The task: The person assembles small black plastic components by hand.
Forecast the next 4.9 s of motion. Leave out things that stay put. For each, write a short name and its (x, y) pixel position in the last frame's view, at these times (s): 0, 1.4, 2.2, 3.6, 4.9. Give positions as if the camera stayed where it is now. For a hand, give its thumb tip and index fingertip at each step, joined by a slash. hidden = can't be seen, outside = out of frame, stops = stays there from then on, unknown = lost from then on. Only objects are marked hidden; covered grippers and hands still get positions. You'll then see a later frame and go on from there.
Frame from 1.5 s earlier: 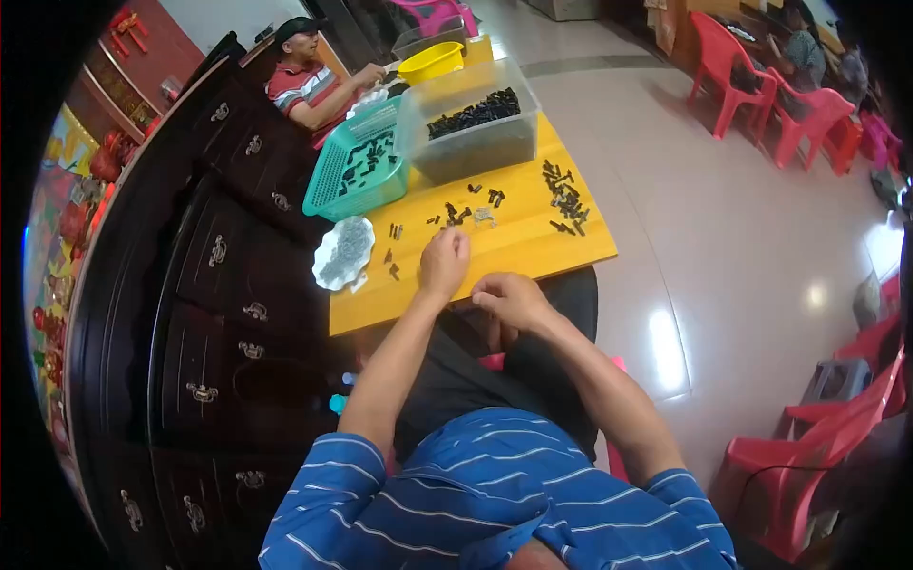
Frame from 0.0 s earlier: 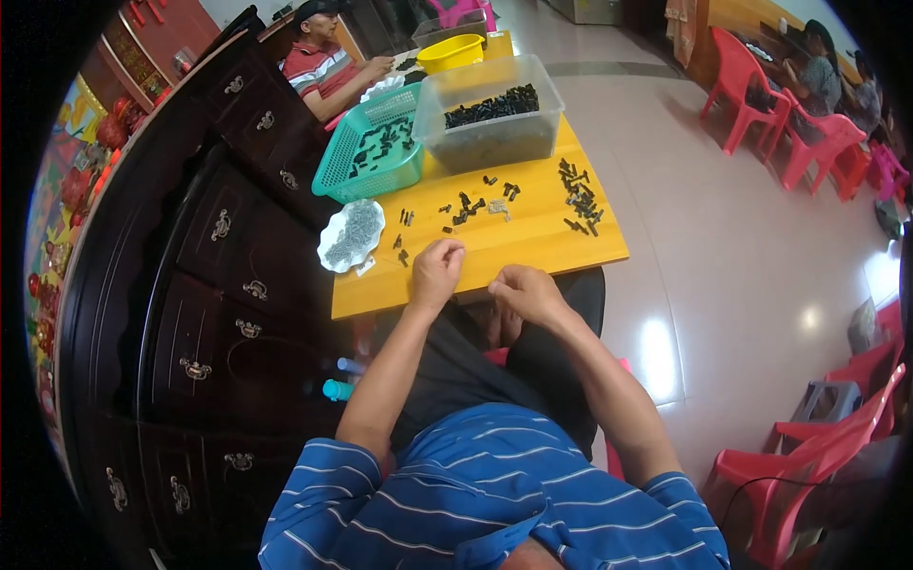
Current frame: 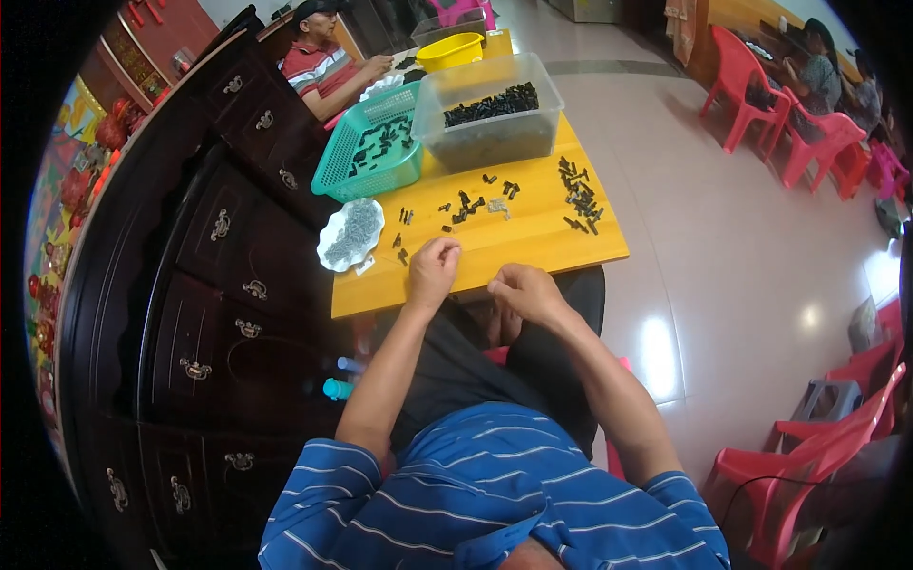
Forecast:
left hand: (456, 248)/(455, 245) (437, 226)/(436, 222) (442, 231)/(442, 228) (451, 230)/(449, 223) (436, 243)/(435, 240)
right hand: (492, 287)/(498, 293) (492, 292)/(497, 294) (501, 295)/(510, 301) (486, 260)/(488, 262) (461, 316)/(462, 323)

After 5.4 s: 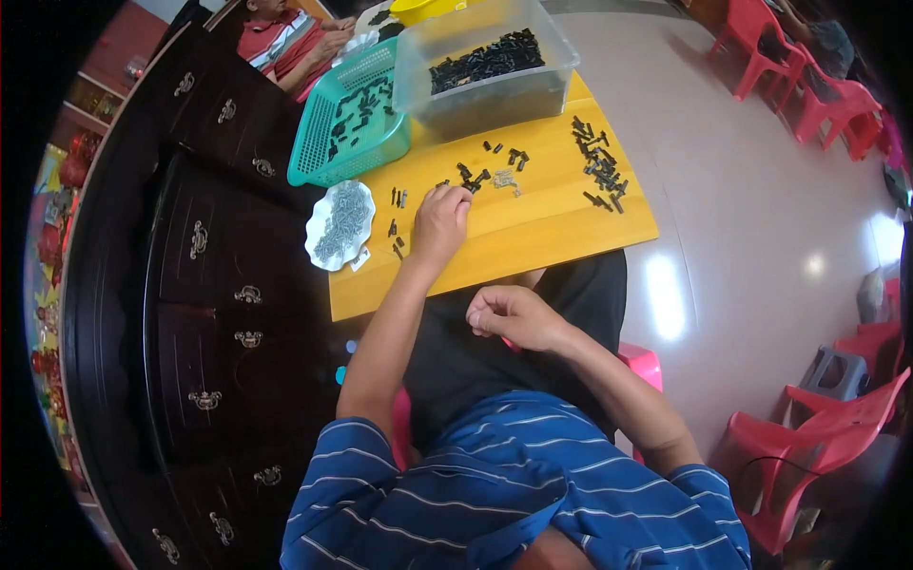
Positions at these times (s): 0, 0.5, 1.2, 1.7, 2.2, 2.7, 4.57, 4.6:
left hand: (466, 204)/(466, 201) (453, 226)/(452, 221) (438, 216)/(436, 210) (486, 252)/(484, 245) (485, 258)/(486, 250) (474, 262)/(476, 259) (395, 257)/(395, 252) (401, 259)/(400, 255)
right hand: (474, 320)/(474, 323) (472, 306)/(472, 311) (474, 300)/(476, 307) (497, 258)/(487, 267) (500, 256)/(498, 256) (495, 260)/(495, 258) (506, 255)/(499, 253) (504, 257)/(497, 255)

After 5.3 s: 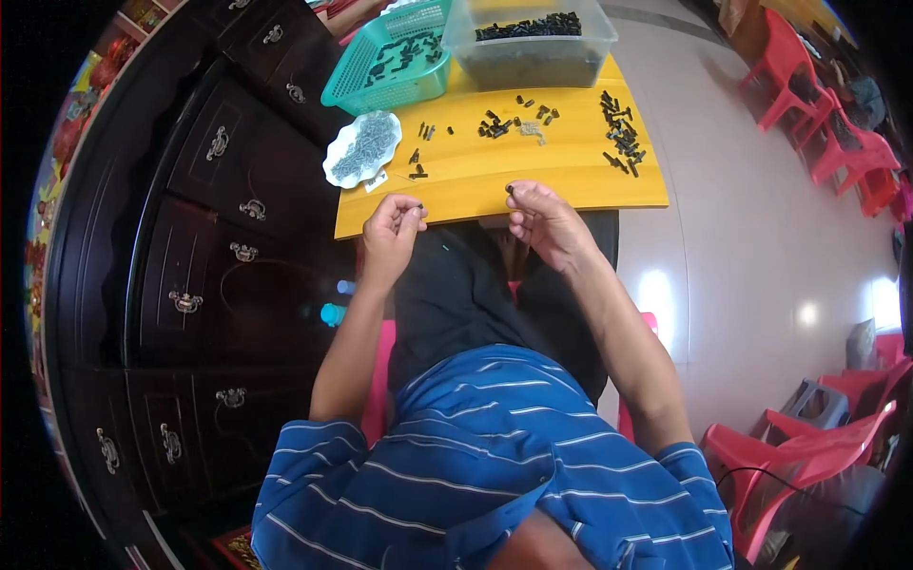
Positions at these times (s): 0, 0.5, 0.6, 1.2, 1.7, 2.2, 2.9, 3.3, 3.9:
small black plastic housing: (509, 190) (496, 205) (496, 204) (479, 222) stops
thin black plastic pin: (421, 207) (425, 202) (428, 203) (448, 216) (465, 221) hidden hidden hidden hidden
left hand: (418, 210)/(419, 204) (420, 204)/(423, 199) (414, 204)/(416, 199) (439, 216)/(440, 207) (458, 223)/(461, 215) (465, 222)/(467, 217) (475, 236)/(472, 196) (486, 227)/(484, 200) (483, 229)/(484, 211)
right hand: (522, 189)/(516, 190) (503, 203)/(498, 204) (503, 202)/(498, 203) (487, 218)/(482, 218) (482, 224)/(477, 222) (485, 222)/(481, 223) (487, 218)/(478, 220) (493, 212)/(482, 214) (486, 218)/(475, 223)

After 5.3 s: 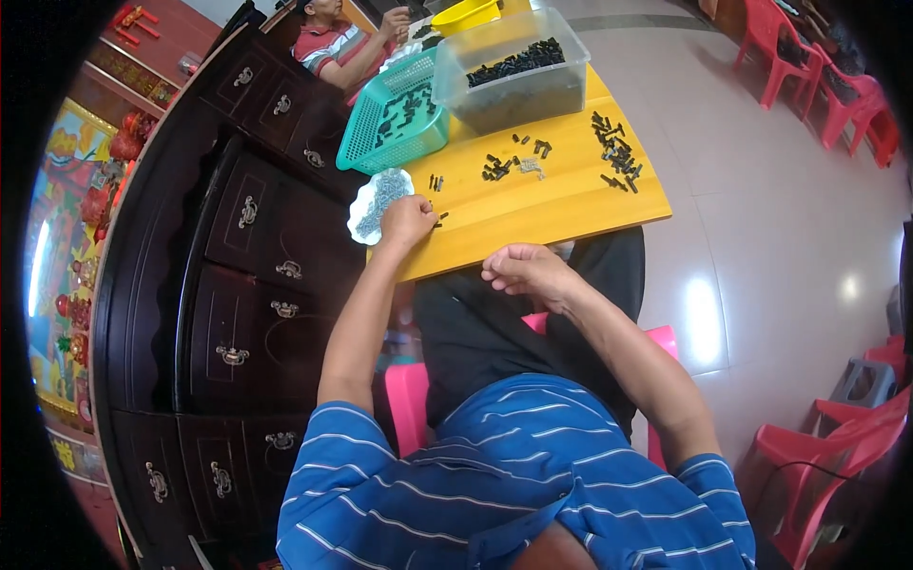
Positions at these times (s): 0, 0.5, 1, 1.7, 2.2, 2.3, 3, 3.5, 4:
left hand: (430, 216)/(427, 215) (432, 212)/(434, 203) (488, 269)/(482, 255) (458, 305)/(453, 301) (466, 279)/(463, 276) (465, 268)/(463, 263) (472, 254)/(472, 242) (441, 219)/(438, 212) (459, 211)/(459, 208)
right hand: (494, 260)/(488, 267) (492, 259)/(486, 265) (497, 252)/(493, 264) (501, 243)/(501, 254) (498, 254)/(492, 251) (496, 256)/(490, 253) (493, 257)/(487, 257) (499, 246)/(493, 249) (498, 246)/(492, 248)

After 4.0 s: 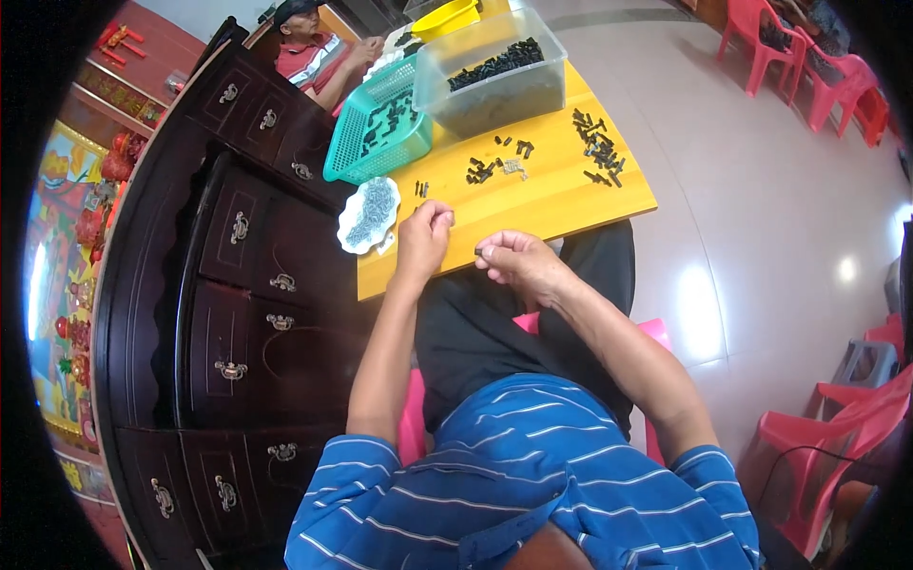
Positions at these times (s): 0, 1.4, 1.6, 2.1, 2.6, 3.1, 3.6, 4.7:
left hand: (446, 216)/(446, 213) (471, 254)/(476, 245) (472, 254)/(482, 238) (489, 251)/(477, 219) (492, 250)/(485, 233) (498, 251)/(493, 238) (478, 255)/(476, 246) (419, 217)/(414, 218)
right hand: (485, 248)/(480, 251) (488, 248)/(484, 252) (488, 248)/(483, 251) (494, 235)/(485, 238) (498, 232)/(489, 237) (499, 236)/(494, 245) (493, 252)/(490, 266) (497, 257)/(491, 262)

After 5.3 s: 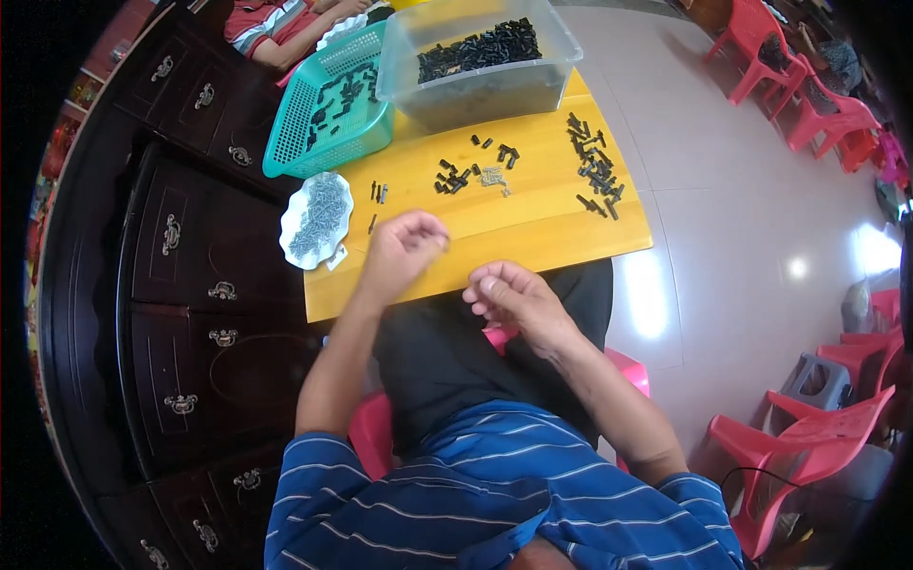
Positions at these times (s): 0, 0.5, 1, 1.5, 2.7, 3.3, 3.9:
left hand: (441, 241)/(441, 238) (507, 253)/(509, 245) (502, 201)/(504, 191) (489, 204)/(483, 201) (504, 258)/(508, 250) (493, 265)/(494, 262) (500, 288)/(493, 287)
right hand: (485, 281)/(474, 284) (523, 252)/(511, 254) (529, 251)/(518, 254) (527, 253)/(518, 256) (525, 260)/(519, 263) (510, 271)/(506, 274) (514, 293)/(514, 299)

